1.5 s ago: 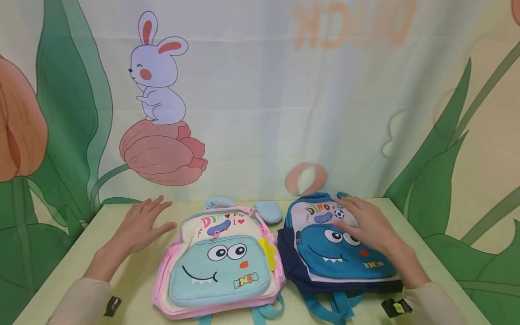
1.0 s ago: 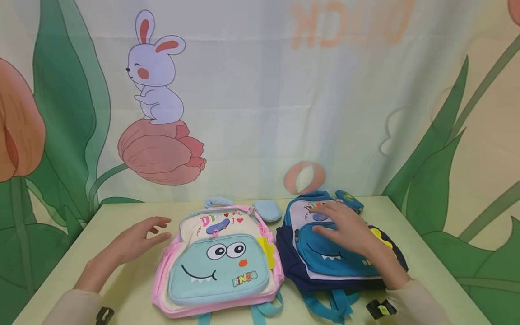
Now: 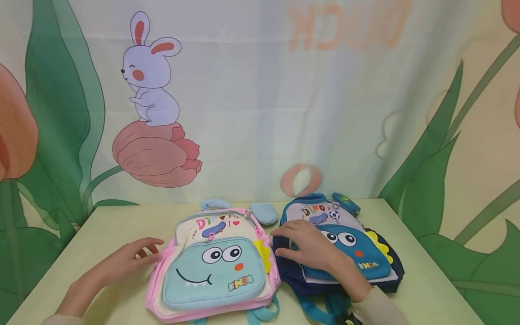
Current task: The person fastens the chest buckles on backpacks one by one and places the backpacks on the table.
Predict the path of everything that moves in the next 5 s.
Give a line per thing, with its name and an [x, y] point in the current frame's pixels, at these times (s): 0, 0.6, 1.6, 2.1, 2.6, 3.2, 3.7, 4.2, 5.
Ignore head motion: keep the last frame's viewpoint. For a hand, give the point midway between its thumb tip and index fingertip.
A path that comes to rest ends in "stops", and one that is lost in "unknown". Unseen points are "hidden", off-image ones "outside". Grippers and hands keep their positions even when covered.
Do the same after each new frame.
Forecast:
pink dinosaur backpack: [214, 265] [214, 265] [214, 265] [212, 264] [211, 260] [208, 254] [206, 249] [201, 242] [196, 237]
left hand: [172, 243] [169, 250] [174, 250] [172, 251] [170, 240] [168, 227] [166, 220] [165, 217] [171, 208]
right hand: [273, 237] [259, 248] [255, 255] [255, 255] [255, 255] [252, 255] [248, 255] [237, 250] [227, 251]

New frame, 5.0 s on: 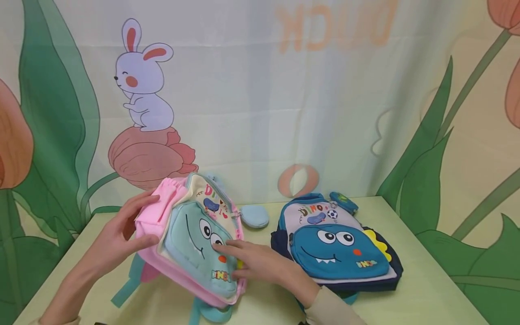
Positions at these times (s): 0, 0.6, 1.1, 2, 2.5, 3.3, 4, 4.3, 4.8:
pink dinosaur backpack: [193, 240] [189, 239] [187, 238] [179, 235] [187, 233] [191, 234] [194, 234] [198, 235] [200, 239]
left hand: [167, 212] [174, 205] [183, 205] [207, 209] [216, 210] [218, 215] [194, 233] [192, 250] [201, 254]
right hand: [225, 253] [208, 254] [198, 249] [197, 243] [209, 238] [214, 225] [225, 226] [231, 228] [238, 234]

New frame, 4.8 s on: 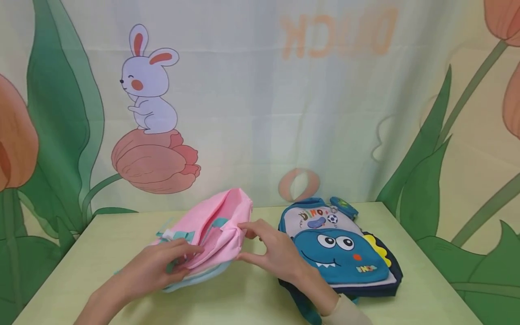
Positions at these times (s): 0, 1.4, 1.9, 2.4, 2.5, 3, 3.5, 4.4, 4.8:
pink dinosaur backpack: [201, 240] [200, 254] stops
left hand: [201, 255] [222, 285] [217, 273] [197, 251] [195, 251] [191, 251] [189, 254] stops
right hand: [239, 236] [251, 264] [252, 257] [238, 249] [235, 248] [217, 248] [199, 249] [192, 255] [191, 255]

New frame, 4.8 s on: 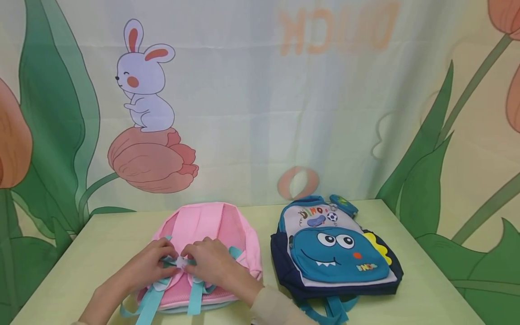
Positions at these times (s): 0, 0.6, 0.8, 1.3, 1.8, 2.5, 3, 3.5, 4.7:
left hand: [188, 258] [189, 257] [191, 256] [187, 251] [189, 248] [192, 245] [195, 249] [197, 251] [200, 252]
right hand: [189, 255] [190, 255] [192, 254] [199, 252] [205, 250] stops

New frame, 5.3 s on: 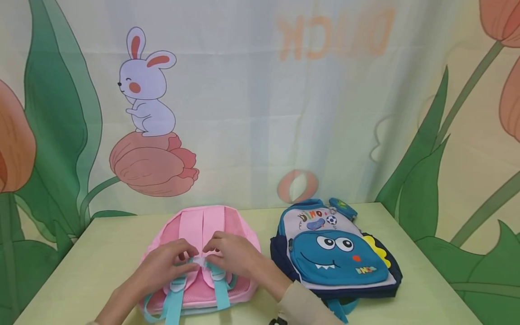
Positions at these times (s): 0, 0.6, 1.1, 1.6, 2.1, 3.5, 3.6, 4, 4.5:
left hand: [204, 254] [221, 248] [238, 247] [254, 247] [275, 247] [286, 256] [286, 257] [285, 261] [285, 263]
right hand: [210, 248] [230, 239] [256, 231] [277, 229] [298, 231] [345, 242] [347, 243] [352, 245] [353, 247]

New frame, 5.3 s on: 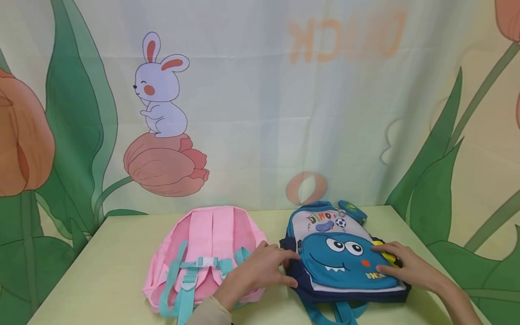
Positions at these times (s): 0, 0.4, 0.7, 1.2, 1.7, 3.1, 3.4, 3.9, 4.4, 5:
blue dinosaur backpack: [341, 254] [341, 254] [342, 253] [346, 250] [346, 246] [351, 237] [353, 236] [355, 235] [351, 235] [345, 236]
left hand: [297, 264] [296, 268] [297, 269] [307, 271] [312, 271] [328, 269] [332, 267] [343, 267] [334, 268] [319, 239]
right hand: [364, 251] [367, 249] [368, 245] [374, 227] [381, 213] [365, 195] [361, 192] [349, 192] [335, 192] [322, 194]

